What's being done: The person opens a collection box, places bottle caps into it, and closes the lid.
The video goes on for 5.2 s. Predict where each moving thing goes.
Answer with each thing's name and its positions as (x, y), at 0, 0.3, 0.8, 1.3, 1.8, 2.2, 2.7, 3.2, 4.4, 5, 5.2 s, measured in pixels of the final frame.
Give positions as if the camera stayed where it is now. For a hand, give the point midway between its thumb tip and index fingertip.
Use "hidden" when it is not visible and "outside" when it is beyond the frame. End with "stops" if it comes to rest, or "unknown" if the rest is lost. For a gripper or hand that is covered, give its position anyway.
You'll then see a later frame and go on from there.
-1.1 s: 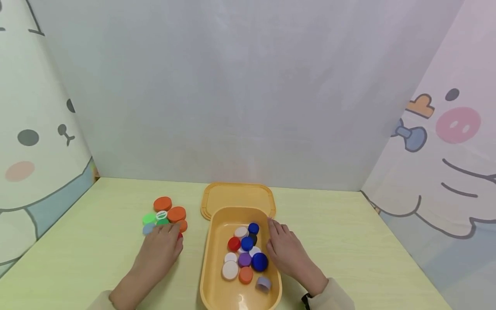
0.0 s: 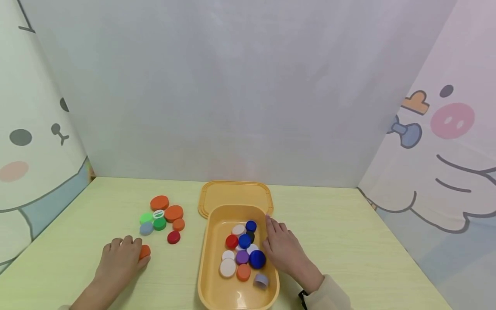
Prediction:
medium orange bottle cap: (144, 251) (144, 251) (158, 243) (191, 227) (226, 239) hidden hidden hidden (221, 247) stops
left hand: (138, 261) (138, 260) (153, 251) (189, 233) (222, 245) (217, 245) (215, 251) (221, 243) (171, 241) stops

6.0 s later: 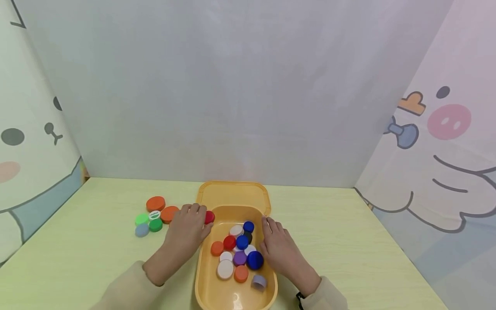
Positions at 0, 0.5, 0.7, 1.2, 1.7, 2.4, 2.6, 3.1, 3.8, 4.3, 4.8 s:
dark red bottle cap: (209, 217) (225, 228) (225, 230) hidden hidden (217, 235) stops
small orange bottle cap: (175, 226) (175, 226) (175, 226) (175, 226) (175, 226) hidden hidden hidden (179, 225) (180, 225) (187, 215)
left hand: (206, 224) (222, 234) (220, 236) (213, 238) (218, 232) (194, 215) (184, 219) (172, 227) (170, 232) (172, 232) (181, 222)

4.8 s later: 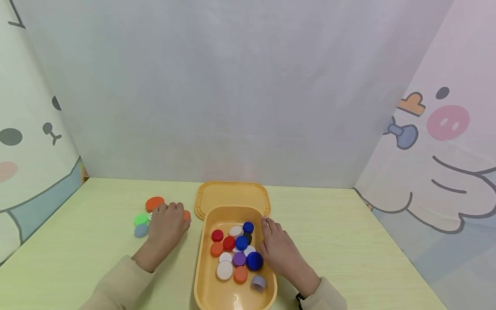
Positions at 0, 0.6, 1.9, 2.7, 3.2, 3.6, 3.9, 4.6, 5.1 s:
small orange bottle cap: (186, 215) (212, 211) (226, 232) stops
left hand: (180, 222) (209, 217) (220, 235) (220, 231) (199, 218) (170, 221) (147, 225) (133, 238) (135, 238)

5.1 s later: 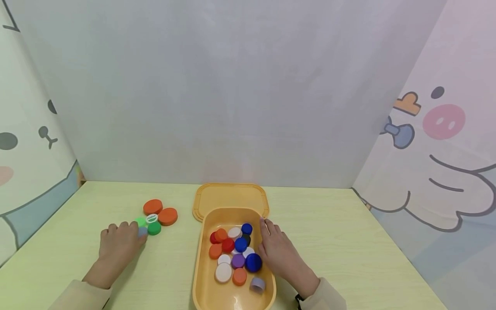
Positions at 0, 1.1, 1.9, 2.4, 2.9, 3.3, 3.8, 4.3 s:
pale lavender bottle cap: (143, 232) (162, 222) (210, 230) (223, 246) (223, 251) stops
left hand: (133, 241) (155, 230) (207, 237) (220, 252) (220, 258) (219, 262) (220, 253) (200, 233)

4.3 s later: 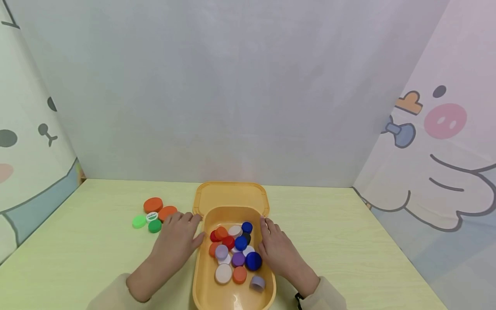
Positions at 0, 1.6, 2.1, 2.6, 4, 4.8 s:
dark green bottle cap: (154, 226) (157, 225) (159, 223) (177, 217) (217, 253) (217, 263)
left hand: (200, 232) (148, 234) (151, 232) (172, 225) (215, 261) (214, 271)

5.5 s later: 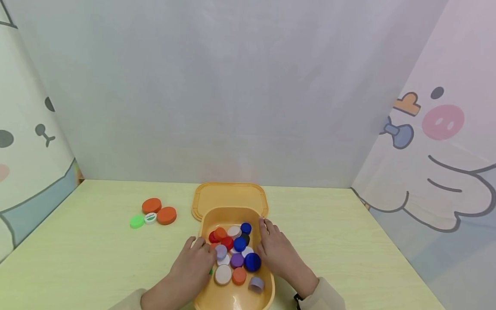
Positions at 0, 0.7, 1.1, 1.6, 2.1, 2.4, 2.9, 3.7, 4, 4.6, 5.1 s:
large orange bottle cap: (167, 215) (167, 215) (167, 215) (167, 215) (169, 214) (169, 214) (169, 213) (170, 213) (174, 211) (193, 214) (217, 239)
left hand: (210, 272) (213, 256) (193, 235) (166, 226) (161, 222) (162, 221) (161, 222) (164, 221) (168, 219) (189, 221) (216, 246)

